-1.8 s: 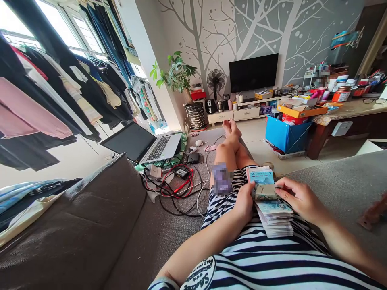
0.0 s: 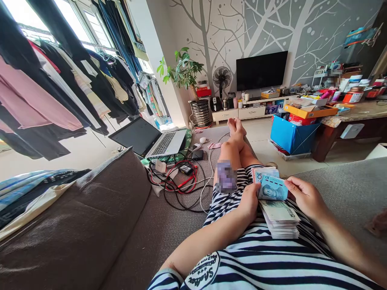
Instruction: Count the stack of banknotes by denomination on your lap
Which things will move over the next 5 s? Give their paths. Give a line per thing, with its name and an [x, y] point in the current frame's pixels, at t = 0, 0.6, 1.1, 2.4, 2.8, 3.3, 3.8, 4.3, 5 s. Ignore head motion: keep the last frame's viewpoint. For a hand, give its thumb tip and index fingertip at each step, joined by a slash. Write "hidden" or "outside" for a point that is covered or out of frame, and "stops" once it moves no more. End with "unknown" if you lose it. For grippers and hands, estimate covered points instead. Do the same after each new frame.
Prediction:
right hand: [283, 182]/[288, 194] [286, 184]/[285, 189] [285, 185]/[284, 190] [286, 185]/[286, 192] [286, 185]/[290, 196] [282, 182]/[285, 190] [285, 182]/[290, 195] [284, 183]/[284, 185] [285, 183]/[285, 190]

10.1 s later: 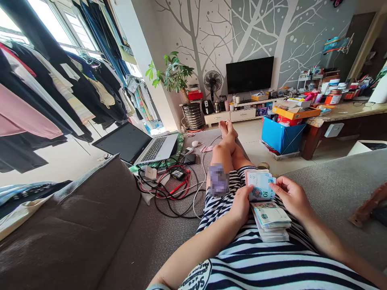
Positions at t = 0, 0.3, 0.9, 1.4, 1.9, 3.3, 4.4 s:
right hand: [270, 184]/[275, 192] [269, 185]/[272, 189] [272, 186]/[272, 188] [275, 186]/[275, 193] [275, 186]/[275, 192] [278, 184]/[276, 195] [274, 185]/[277, 191]

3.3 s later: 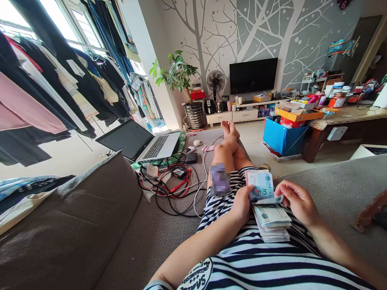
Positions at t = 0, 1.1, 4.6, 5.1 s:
left hand: [254, 186]/[258, 188] [253, 184]/[259, 185] [252, 185]/[255, 196] [256, 188]/[259, 198]

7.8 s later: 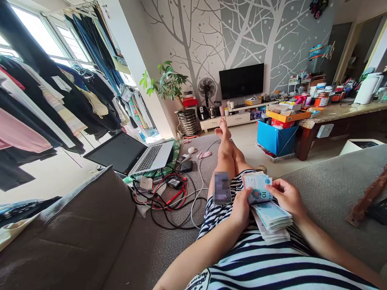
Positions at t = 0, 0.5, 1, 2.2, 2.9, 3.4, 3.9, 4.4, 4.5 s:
right hand: [265, 186]/[271, 190] [267, 187]/[271, 193] [269, 187]/[270, 191] [273, 184]/[272, 191] [272, 185]/[271, 191] [273, 186]/[271, 192] [268, 186]/[272, 193] stops

